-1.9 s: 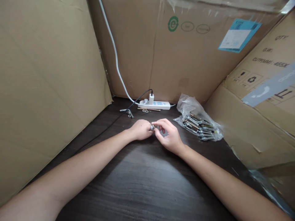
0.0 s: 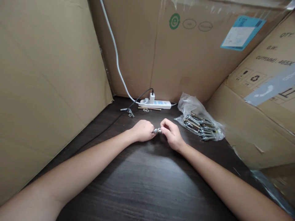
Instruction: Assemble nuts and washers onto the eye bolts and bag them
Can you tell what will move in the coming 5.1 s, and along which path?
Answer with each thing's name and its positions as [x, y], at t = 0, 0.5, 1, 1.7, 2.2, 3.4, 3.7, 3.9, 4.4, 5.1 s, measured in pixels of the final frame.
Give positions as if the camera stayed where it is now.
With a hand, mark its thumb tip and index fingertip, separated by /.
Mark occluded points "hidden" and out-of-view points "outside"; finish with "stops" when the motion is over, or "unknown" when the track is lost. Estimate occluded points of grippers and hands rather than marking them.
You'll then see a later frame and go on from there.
metal bolt with silver sleeve: [155, 131] [155, 132] [155, 131] [155, 131] [156, 130] [164, 126] stops
small silver hex nut: [159, 130] [159, 130] [159, 131] [160, 130] [160, 130] [160, 123] stops
left hand: [157, 132]/[149, 135] [156, 133]/[149, 135] [156, 132]/[149, 135] [155, 133]/[149, 135] [155, 133]/[151, 135] [158, 124]/[161, 124] [158, 128]/[162, 125] [159, 127]/[161, 124] stops
right hand: [161, 127]/[164, 131] [159, 131]/[160, 133] [161, 127]/[165, 137] [156, 132]/[166, 137] [154, 133]/[160, 134] [160, 126]/[159, 125] [162, 126]/[162, 127] stops

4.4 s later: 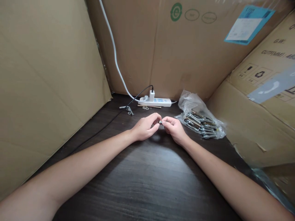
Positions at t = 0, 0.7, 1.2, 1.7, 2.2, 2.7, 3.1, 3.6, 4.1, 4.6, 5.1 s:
left hand: [158, 125]/[160, 123] [157, 126]/[161, 120] [160, 123]/[156, 128] [159, 120]/[153, 127] [159, 124]/[160, 123] [158, 121]/[154, 127] [158, 118]/[154, 126] [158, 118]/[153, 125] [159, 120]/[156, 126] [158, 120]/[155, 127] [158, 120]/[157, 124]

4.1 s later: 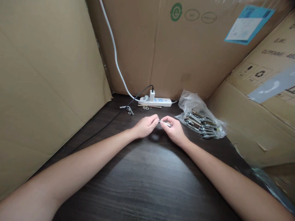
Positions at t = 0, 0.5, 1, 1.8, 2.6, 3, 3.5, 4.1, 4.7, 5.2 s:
metal bolt with silver sleeve: [165, 124] [165, 125] [165, 124] [167, 124] [168, 122] [206, 112] [201, 112] [199, 115] hidden hidden
left hand: [159, 120]/[156, 125] [159, 120]/[155, 127] [158, 120]/[157, 123] [160, 122]/[159, 124] [159, 121]/[160, 121] [158, 123]/[159, 122] [157, 124]/[159, 122] [157, 124]/[159, 122] [131, 108]/[136, 106] [139, 106]/[140, 105]
right hand: [160, 123]/[162, 125] [160, 125]/[161, 126] [161, 124]/[162, 125] [161, 123]/[162, 125] [166, 122]/[165, 123] [202, 114]/[202, 115] [196, 115]/[196, 112] [198, 118]/[197, 115] [191, 110]/[191, 112] [170, 113]/[168, 114]

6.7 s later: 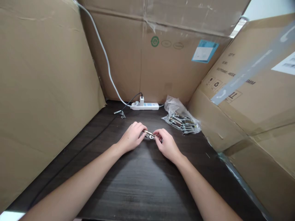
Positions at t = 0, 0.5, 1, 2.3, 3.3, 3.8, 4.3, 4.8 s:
long brass-colored bolt: [150, 133] [151, 134] [143, 124] [151, 138] [144, 132] stops
flat silver washer: [151, 137] [151, 137] [152, 135] [155, 136] [147, 131] stops
left hand: [146, 133]/[147, 134] [149, 136]/[151, 135] [143, 124]/[141, 124] [155, 138]/[154, 143] [147, 132]/[149, 135] stops

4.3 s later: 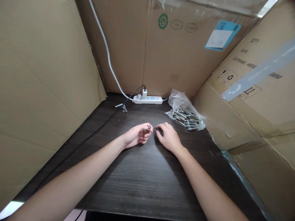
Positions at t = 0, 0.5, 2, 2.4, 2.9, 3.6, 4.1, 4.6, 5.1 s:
long brass-colored bolt: [147, 130] [146, 131] [146, 131] [150, 136] [149, 135] [143, 127] [148, 131] stops
small silver hex nut: [149, 131] [149, 131] [149, 131] [149, 131] [149, 131] [149, 131] [154, 133] stops
left hand: [149, 129]/[151, 131] [148, 129]/[150, 131] [149, 128]/[151, 132] [153, 133]/[153, 136] [152, 132]/[153, 134] [146, 123]/[147, 125] [150, 129]/[151, 131] [154, 136]/[154, 138] [152, 135]/[154, 135]
right hand: [158, 131]/[156, 129] [160, 132]/[157, 131] [160, 129]/[158, 131] [159, 132]/[156, 132] [157, 135]/[151, 130] [151, 135]/[148, 133] [156, 135]/[154, 133] [157, 135]/[154, 131] [156, 136]/[152, 130]

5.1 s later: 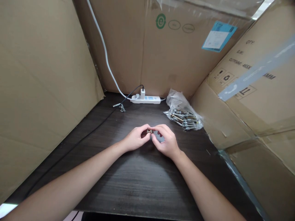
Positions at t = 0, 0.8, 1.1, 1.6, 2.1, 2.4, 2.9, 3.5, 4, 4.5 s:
right hand: [154, 136]/[150, 130] [153, 133]/[155, 138] [156, 132]/[156, 138] [154, 133]/[157, 141] [153, 136]/[154, 137] [155, 133]/[157, 141] [153, 136]/[153, 138] [152, 135]/[156, 142] [153, 136]/[154, 136] [153, 136]/[154, 136]

